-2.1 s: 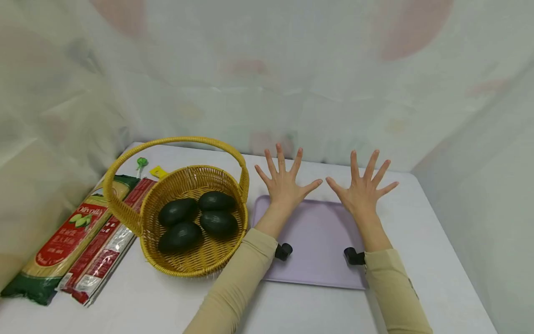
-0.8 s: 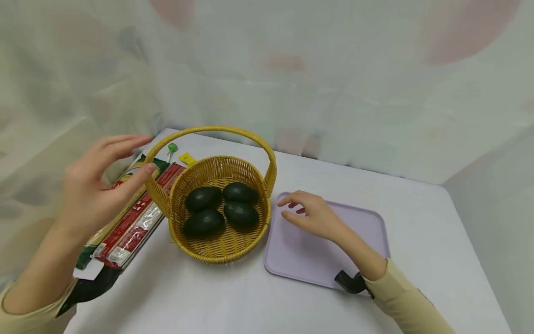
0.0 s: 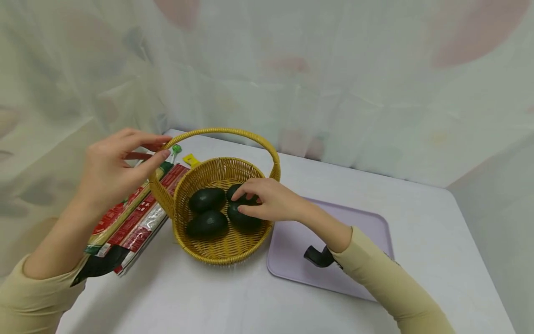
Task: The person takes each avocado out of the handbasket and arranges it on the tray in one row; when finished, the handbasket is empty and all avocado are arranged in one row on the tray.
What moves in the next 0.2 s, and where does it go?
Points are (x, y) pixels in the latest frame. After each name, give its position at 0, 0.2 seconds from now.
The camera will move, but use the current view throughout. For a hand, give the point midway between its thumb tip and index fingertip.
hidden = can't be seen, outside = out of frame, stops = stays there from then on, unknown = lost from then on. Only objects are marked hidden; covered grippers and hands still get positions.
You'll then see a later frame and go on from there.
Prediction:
right hand: (229, 206) (215, 205)

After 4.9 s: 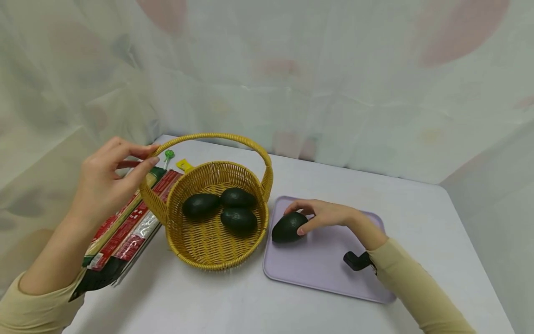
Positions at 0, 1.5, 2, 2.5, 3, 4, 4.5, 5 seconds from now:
right hand: (285, 225) (278, 218) (272, 217) (272, 216) (273, 213) (266, 206) (237, 215) (228, 214)

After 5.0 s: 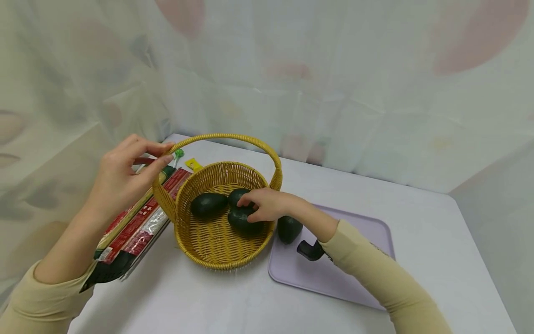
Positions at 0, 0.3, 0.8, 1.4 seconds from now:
dark green avocado: (245, 221) (244, 224) (222, 236) (223, 243)
right hand: (236, 214) (231, 218) (223, 227) (210, 231)

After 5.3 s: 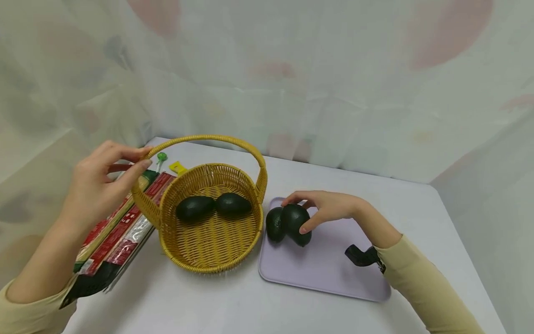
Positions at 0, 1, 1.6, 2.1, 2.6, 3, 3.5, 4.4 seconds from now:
dark green avocado: (296, 224) (307, 227) stops
right hand: (286, 220) (298, 221) (297, 222) (297, 220) (298, 212) (292, 208) (268, 209) (216, 216)

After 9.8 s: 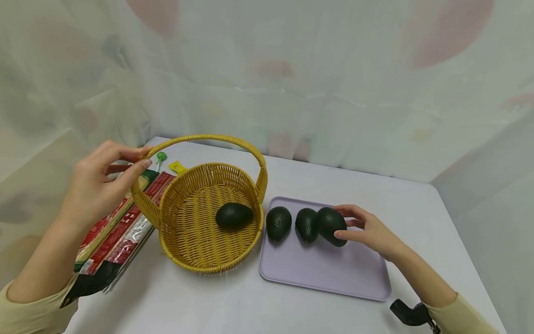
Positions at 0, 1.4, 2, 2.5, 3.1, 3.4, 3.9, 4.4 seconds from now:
right hand: (329, 223) (331, 223) (333, 222) (336, 219) (326, 207) (307, 204) (281, 206) (257, 211)

